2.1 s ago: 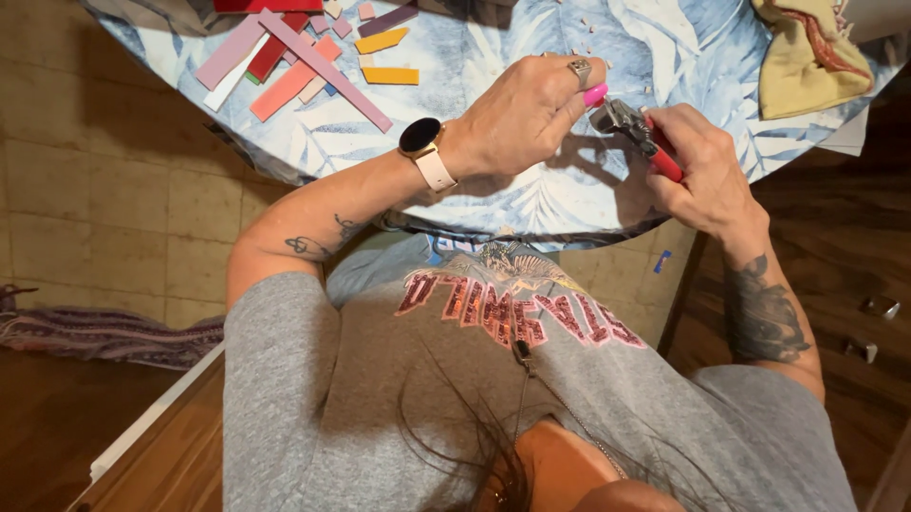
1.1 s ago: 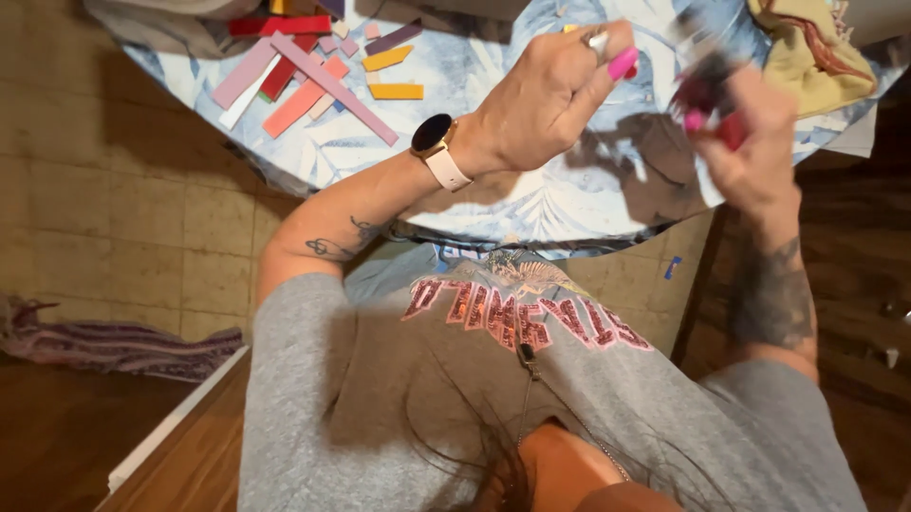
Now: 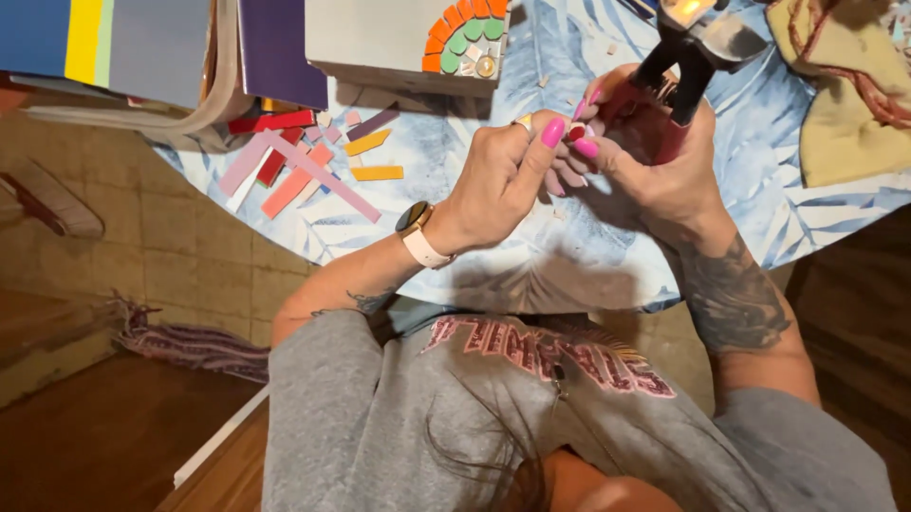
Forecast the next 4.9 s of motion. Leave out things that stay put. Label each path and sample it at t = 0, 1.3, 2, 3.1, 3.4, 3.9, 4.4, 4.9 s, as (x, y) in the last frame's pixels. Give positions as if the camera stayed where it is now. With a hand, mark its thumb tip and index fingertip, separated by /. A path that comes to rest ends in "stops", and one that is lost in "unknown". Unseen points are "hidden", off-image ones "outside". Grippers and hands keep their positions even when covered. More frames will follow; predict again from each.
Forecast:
red-handled tile nippers: (675, 71) (667, 82) (654, 115) (612, 127) (613, 130) (608, 130) (609, 131) (619, 119)
left hand: (559, 130)/(585, 152) (539, 141)/(566, 137) (543, 151)/(557, 177) (526, 149)/(498, 168) (523, 152)/(500, 167) (528, 154)/(506, 164) (529, 155)/(509, 168) (535, 164)/(513, 178)
right hand: (581, 134)/(598, 97) (563, 140)/(592, 93) (554, 160)/(586, 118) (616, 150)/(614, 114) (624, 153)/(610, 112) (619, 160)/(608, 112) (616, 160)/(609, 116) (623, 136)/(634, 127)

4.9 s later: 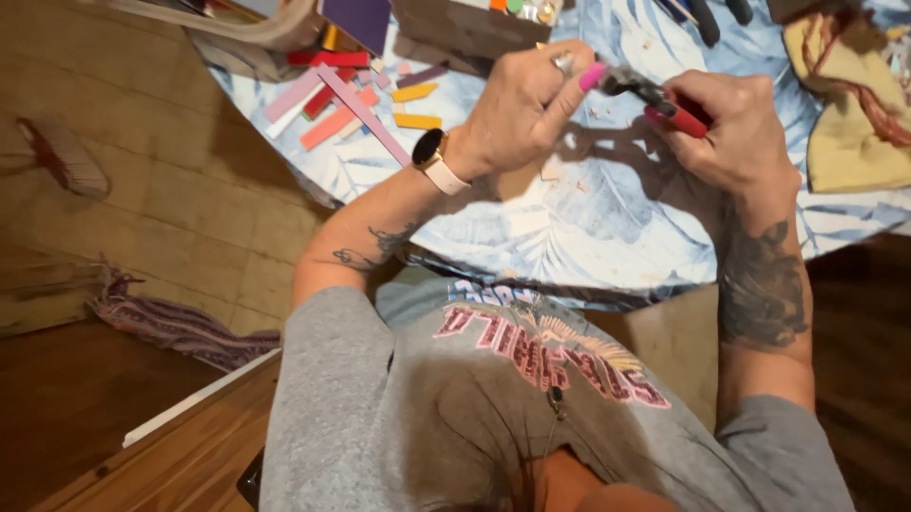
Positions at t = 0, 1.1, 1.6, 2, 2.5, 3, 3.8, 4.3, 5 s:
red-handled tile nippers: (655, 98) (728, 31) (723, 37) (723, 34) (721, 33) (721, 33) (722, 36) (720, 40) (719, 55)
small red tile piece: hidden (614, 61) (587, 41) (584, 43) (594, 51) (587, 65) (598, 74) stops
left hand: (596, 70)/(565, 103) (600, 63)/(622, 68) (599, 54)/(595, 36) (593, 49)/(600, 32) (601, 63)/(615, 49) (603, 72)/(606, 78) (611, 87)/(625, 76) (603, 88)/(620, 68) (599, 83)/(621, 71)
right hand: (657, 113)/(667, 108) (690, 65)/(687, 53) (686, 64)/(683, 52) (685, 63)/(682, 52) (684, 65)/(681, 52) (683, 65)/(680, 55) (684, 66)/(680, 52) (684, 65)/(680, 51) (672, 81)/(676, 57)

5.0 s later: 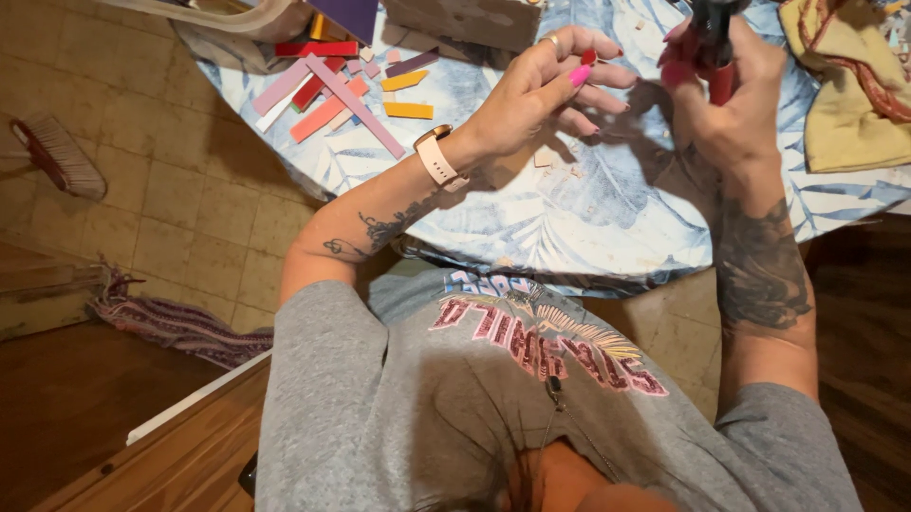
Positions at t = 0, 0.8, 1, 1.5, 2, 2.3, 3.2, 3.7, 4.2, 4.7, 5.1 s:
red-handled tile nippers: (713, 36) (645, 84) (636, 86) (629, 88) (629, 97) (654, 83) (629, 90) (628, 89) (627, 89) (631, 92) (631, 96)
left hand: (591, 68)/(613, 55) (605, 96)/(629, 84) (602, 104)/(616, 108) (581, 100)/(580, 123) (588, 112)/(572, 127) (600, 79)/(564, 111) (575, 42)/(547, 75) (578, 49)/(565, 68) (579, 54)/(562, 74) (574, 58)/(566, 78) (577, 63)/(564, 81)
right hand: (666, 64)/(670, 39) (612, 96)/(645, 69) (605, 102)/(642, 70) (628, 110)/(646, 71) (632, 118)/(639, 79) (647, 118)/(651, 73) (641, 122)/(636, 83) (639, 121)/(636, 78) (635, 121)/(635, 80) (650, 127)/(656, 108) (635, 121)/(633, 81)

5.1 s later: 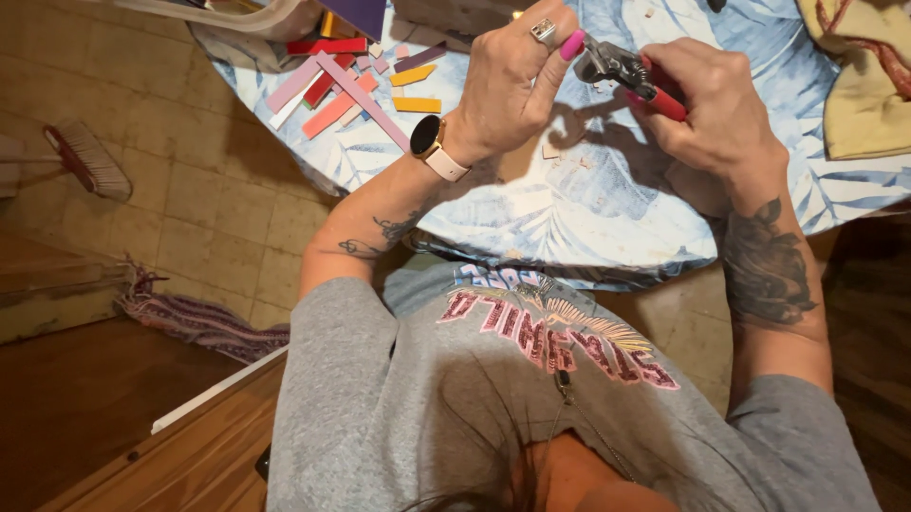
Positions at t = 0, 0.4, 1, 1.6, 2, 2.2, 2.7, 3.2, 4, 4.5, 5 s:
left hand: (572, 38)/(562, 59) (574, 40)/(564, 56) (571, 41)/(562, 63) (574, 35)/(543, 68) (572, 42)/(544, 67) (572, 47)/(544, 65) (570, 47)/(545, 64) (572, 49)/(548, 67) (570, 35)/(542, 62) (572, 48)/(542, 67) (571, 53)/(545, 70)

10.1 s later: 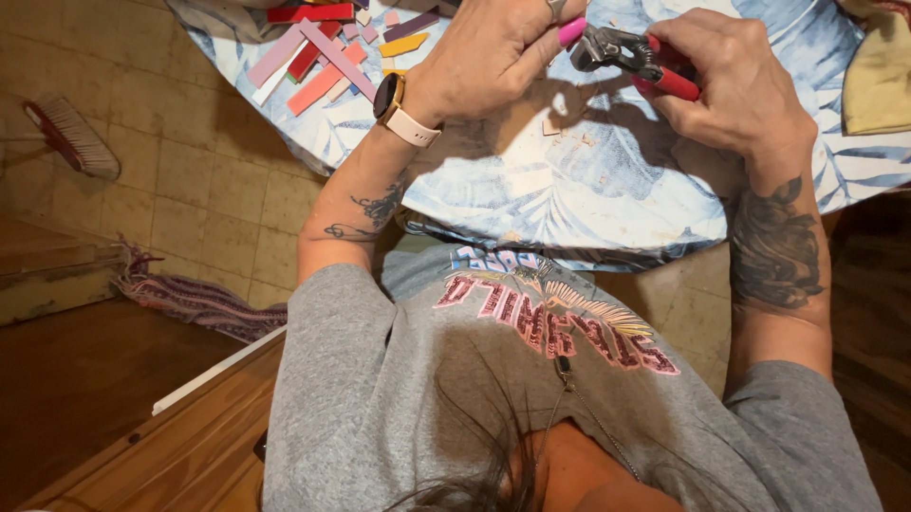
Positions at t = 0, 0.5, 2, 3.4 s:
red-handled tile nippers: (642, 58) (645, 61) (643, 47) (686, 11)
left hand: (579, 27)/(553, 39) (581, 28)/(555, 42) (574, 10)/(542, 45) outside/(569, 66)
right hand: (663, 97)/(648, 41) (657, 92)/(648, 47) (648, 84)/(649, 38) (685, 45)/(708, 22)

